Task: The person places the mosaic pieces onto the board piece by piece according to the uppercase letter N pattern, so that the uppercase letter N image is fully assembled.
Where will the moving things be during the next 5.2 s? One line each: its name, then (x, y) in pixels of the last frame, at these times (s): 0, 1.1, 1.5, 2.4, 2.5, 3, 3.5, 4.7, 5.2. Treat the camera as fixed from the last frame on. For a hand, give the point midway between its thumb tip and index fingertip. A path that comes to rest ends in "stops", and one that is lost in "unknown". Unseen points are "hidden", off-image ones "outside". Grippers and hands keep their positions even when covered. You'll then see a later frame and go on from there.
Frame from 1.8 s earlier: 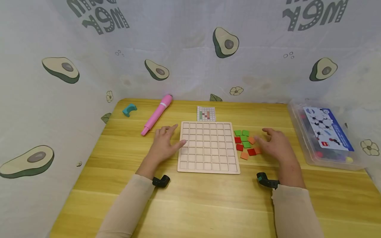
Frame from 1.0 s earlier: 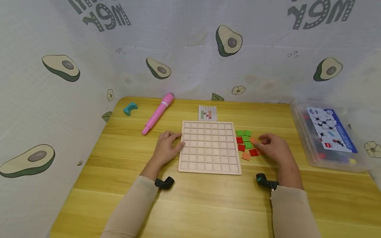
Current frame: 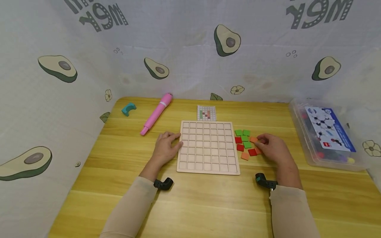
orange square mosaic tile: (253, 139) (226, 137) (216, 135) (214, 138) stops
right hand: (265, 141) (236, 138) (226, 136) (224, 137) (223, 138) (223, 138) (238, 136) (270, 151) (269, 149)

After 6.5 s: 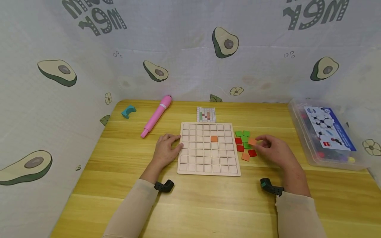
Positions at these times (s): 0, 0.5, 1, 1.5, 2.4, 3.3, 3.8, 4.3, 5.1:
orange square mosaic tile: (252, 141) (239, 142) (227, 145) (218, 146) (217, 145) stops
right hand: (261, 143) (250, 144) (238, 147) (228, 147) (228, 147) (226, 148) (226, 148) (242, 145) (253, 155)

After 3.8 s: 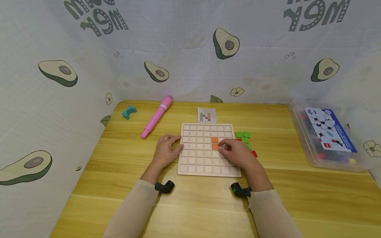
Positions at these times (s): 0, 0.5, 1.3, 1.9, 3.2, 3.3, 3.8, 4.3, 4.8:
orange square mosaic tile: hidden hidden (245, 157) (244, 154) (243, 154) (243, 154) (243, 153) (242, 150) (235, 152)
right hand: (226, 149) (243, 146) (254, 156) (251, 156) (253, 156) (253, 156) (253, 155) (252, 153) (245, 154)

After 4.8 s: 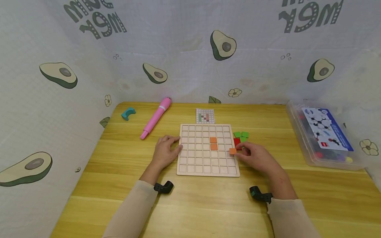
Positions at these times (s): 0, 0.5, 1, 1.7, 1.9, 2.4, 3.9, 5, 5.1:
orange square mosaic tile: (233, 151) (222, 154) (218, 154) (219, 154) (219, 154) (216, 154) stops
right hand: (243, 154) (232, 156) (228, 156) (230, 157) (229, 157) (228, 158) (251, 151) (260, 155) (260, 155)

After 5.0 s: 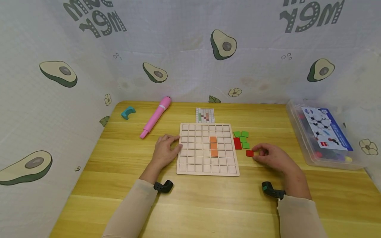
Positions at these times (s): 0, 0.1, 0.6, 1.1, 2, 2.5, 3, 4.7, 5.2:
red square mosaic tile: (249, 153) (249, 153) (249, 153) (248, 151) (234, 151) (226, 155) (219, 159) (215, 160) (215, 161)
right hand: (260, 155) (260, 155) (259, 154) (257, 153) (244, 154) (237, 157) (229, 162) (227, 163) (229, 160)

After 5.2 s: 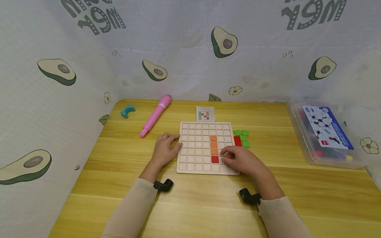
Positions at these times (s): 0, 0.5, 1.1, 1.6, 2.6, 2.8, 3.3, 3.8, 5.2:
red square mosaic tile: (238, 144) (238, 144) (238, 145) (239, 149) (240, 150) (241, 148) (234, 148) (223, 148) (207, 151)
right hand: (229, 159) (245, 149) (248, 149) (248, 149) (250, 152) (251, 151) (244, 151) (232, 152) (216, 153)

